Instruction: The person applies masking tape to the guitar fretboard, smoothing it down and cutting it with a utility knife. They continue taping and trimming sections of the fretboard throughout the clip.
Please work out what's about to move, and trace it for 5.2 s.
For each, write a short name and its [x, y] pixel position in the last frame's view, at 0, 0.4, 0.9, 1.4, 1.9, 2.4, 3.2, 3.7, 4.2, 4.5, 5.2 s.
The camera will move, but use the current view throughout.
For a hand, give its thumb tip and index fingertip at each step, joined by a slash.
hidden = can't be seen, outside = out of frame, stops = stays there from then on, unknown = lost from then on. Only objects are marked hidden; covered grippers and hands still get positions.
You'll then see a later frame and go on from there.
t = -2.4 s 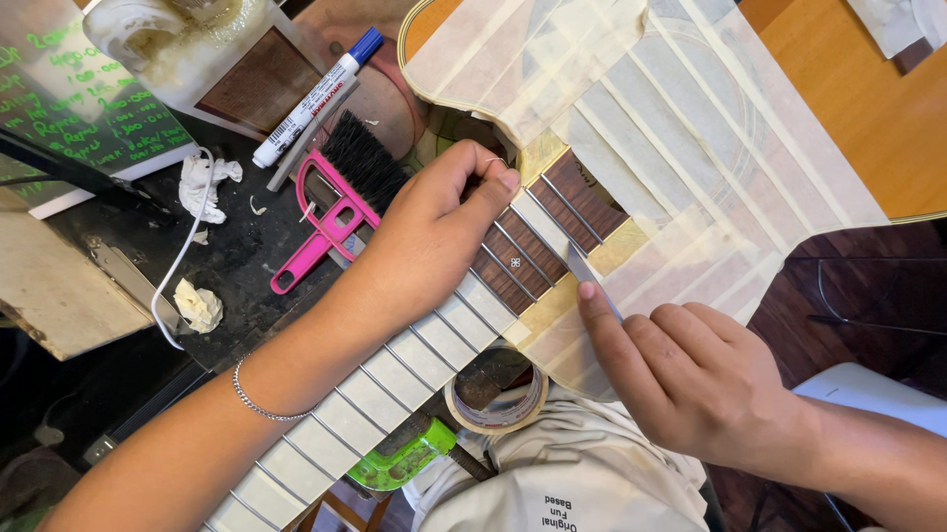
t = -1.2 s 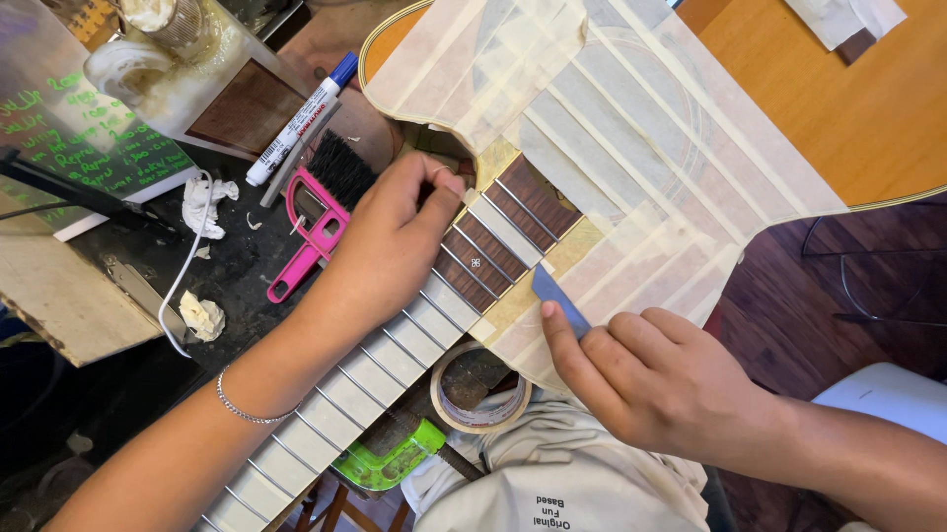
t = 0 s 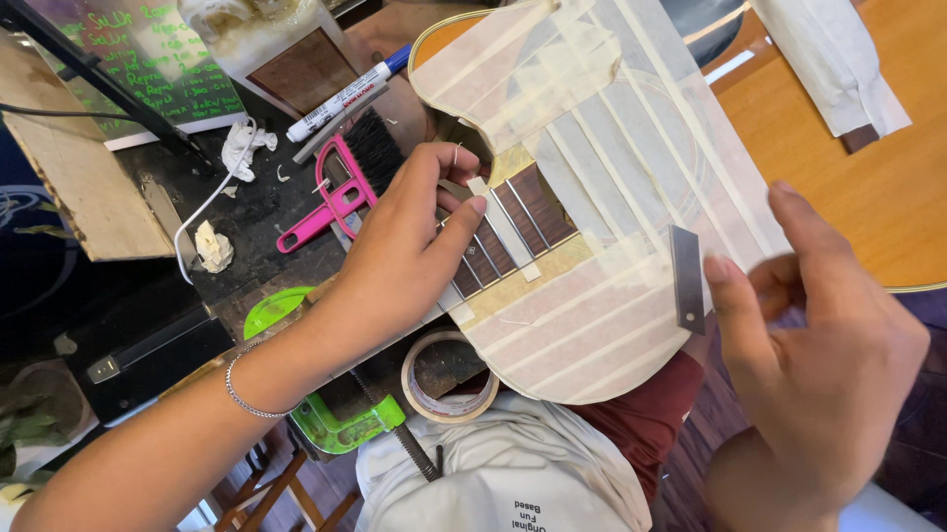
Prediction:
left hand: [479, 202]/[472, 172] [475, 185]/[472, 171] [476, 189]/[456, 174] [466, 172]/[460, 167] [473, 179]/[472, 168] [488, 206]/[481, 173] [509, 231]/[490, 186] stops
right hand: [705, 252]/[768, 190] [501, 201]/[511, 104] [513, 236]/[502, 113] [532, 266]/[508, 172] [544, 246]/[520, 240] [531, 266]/[531, 266] [537, 288]/[532, 283] [555, 279]/[537, 275] [529, 283]/[534, 276] [531, 286]/[536, 279] [552, 308]/[532, 287]

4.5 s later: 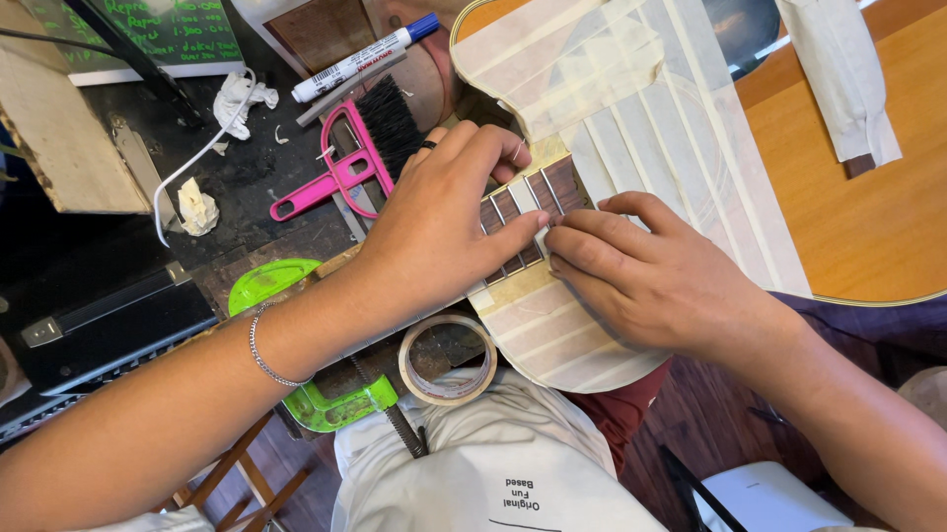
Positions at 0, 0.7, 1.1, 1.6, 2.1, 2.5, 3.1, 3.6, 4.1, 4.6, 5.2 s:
narrow masking tape strip: [525, 202] [534, 214] stops
left hand: [544, 218]/[524, 167] [538, 219]/[520, 162] [535, 208]/[524, 166] [503, 169]/[511, 149] [508, 170]/[517, 162] [508, 157]/[530, 134] [548, 229]/[544, 152] [515, 173]/[521, 157] [548, 222]/[541, 170] [555, 254]/[572, 180] [374, 414]/[339, 410]
right hand: [561, 270]/[563, 263] [579, 293]/[560, 271] [580, 291]/[561, 262] [582, 290]/[564, 262] [582, 297]/[561, 259] [583, 294]/[561, 262] [588, 298]/[564, 266] [575, 309]/[561, 273] [616, 320]/[592, 305] [653, 481]/[627, 453] [503, 434]/[502, 401]

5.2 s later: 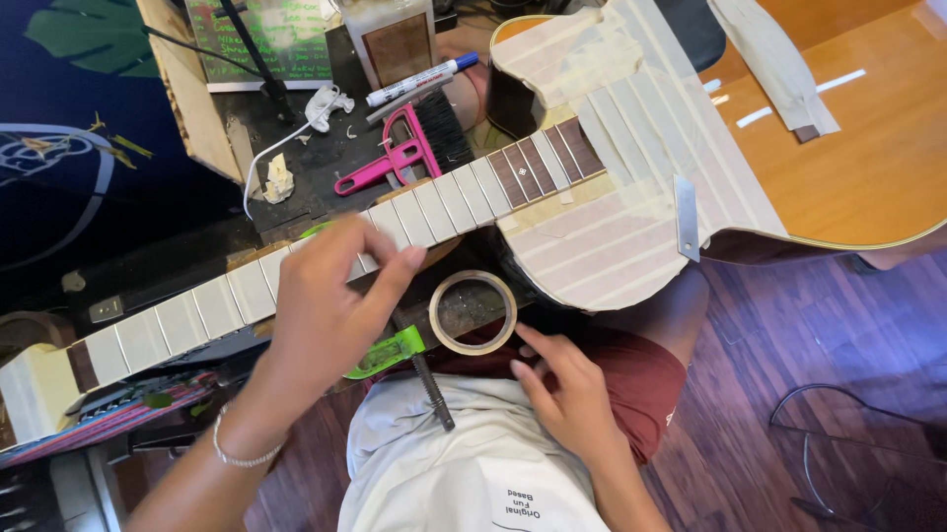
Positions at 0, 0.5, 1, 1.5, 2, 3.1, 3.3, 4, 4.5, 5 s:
masking tape roll: [472, 312] [483, 359] [479, 368] [492, 367] [505, 366] [476, 372] [484, 373] [547, 428] [589, 361] [592, 275]
left hand: [421, 258]/[393, 258] [365, 348]/[353, 298] [428, 362]/[434, 342] [435, 351]/[443, 337] [368, 333]/[376, 365] [419, 348]/[441, 331] [439, 339]/[441, 342] [470, 249]/[456, 257] [499, 145]/[488, 152] [492, 125]/[477, 139]
right hand: [519, 366]/[519, 333] [491, 414]/[498, 393] [497, 421]/[503, 401] [521, 421]/[508, 398] [520, 428]/[517, 400] [515, 423]/[523, 392] [516, 432]/[522, 402] [563, 477]/[535, 427] [637, 395]/[591, 320] [576, 298]/[533, 271]

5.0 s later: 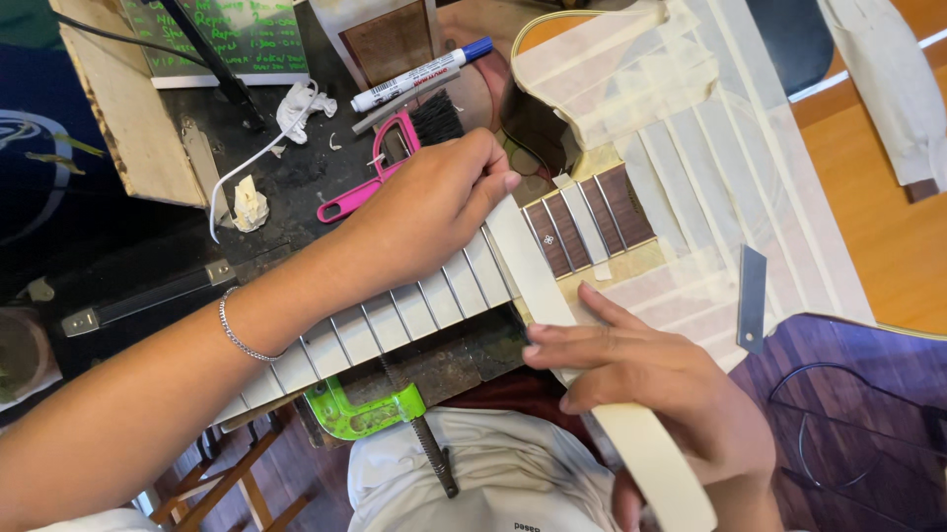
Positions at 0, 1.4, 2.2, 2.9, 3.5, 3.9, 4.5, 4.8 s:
masking tape roll: [651, 465] [658, 457] [655, 389] [643, 455] [642, 416] [625, 398] [632, 395] [625, 386]
right hand: [633, 524]/[565, 417] [601, 407]/[552, 334] [650, 397]/[592, 360] [587, 406]/[588, 412] [619, 437]/[594, 403] [599, 392]/[588, 378] [606, 383]/[593, 373] [600, 369]/[584, 369]

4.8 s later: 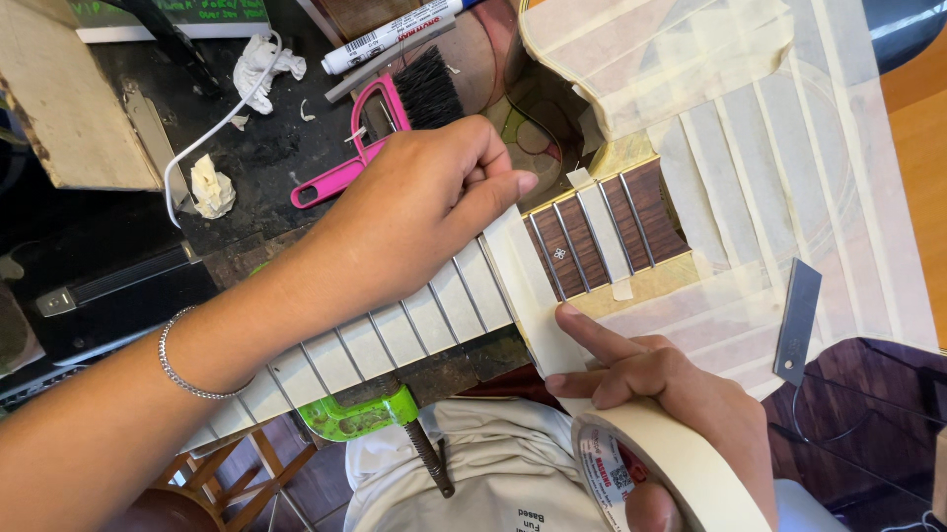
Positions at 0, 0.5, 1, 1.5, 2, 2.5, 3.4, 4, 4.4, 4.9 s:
masking tape roll: [666, 476] [680, 482] [655, 522] outside [644, 531] [667, 520] [673, 521] [671, 506] [668, 502] [669, 497]
left hand: [530, 181]/[491, 202] [535, 179]/[495, 199] [548, 199]/[506, 215] [547, 202]/[503, 223] [547, 190]/[506, 214] [549, 184]/[505, 215] [548, 187]/[510, 213] [528, 209]/[518, 214] [525, 206]/[521, 215] [528, 193]/[512, 212]
right hand: [642, 483]/[608, 423] [667, 501]/[620, 418] [608, 460]/[611, 458] outside/[631, 469] outside/[607, 459] outside/[620, 447] outside/[605, 434] [726, 523]/[608, 420] [721, 513]/[619, 426] [716, 496]/[612, 413]

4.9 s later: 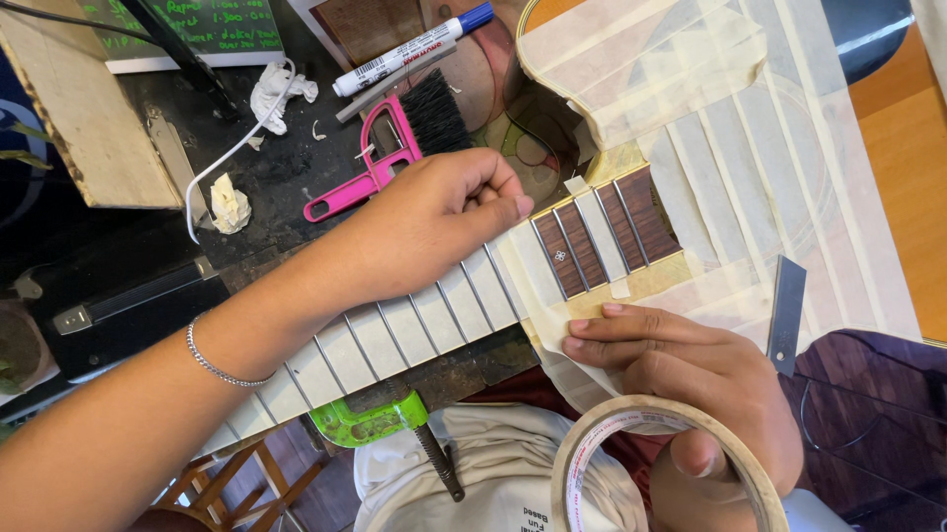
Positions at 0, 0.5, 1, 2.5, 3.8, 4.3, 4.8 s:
masking tape roll: [667, 477] [655, 482] [653, 514] [662, 521] [662, 514] stops
left hand: [528, 203]/[514, 222] [525, 203]/[519, 217] [527, 200]/[518, 223] [545, 293]/[519, 217] [529, 207]/[525, 224] [529, 199]/[519, 218] [521, 226]/[523, 224]
right hand: [707, 467]/[614, 407] [689, 473]/[608, 409] [692, 493]/[585, 390] [708, 504]/[594, 397] [710, 506]/[590, 391] [705, 499]/[582, 373] [714, 504]/[583, 377]

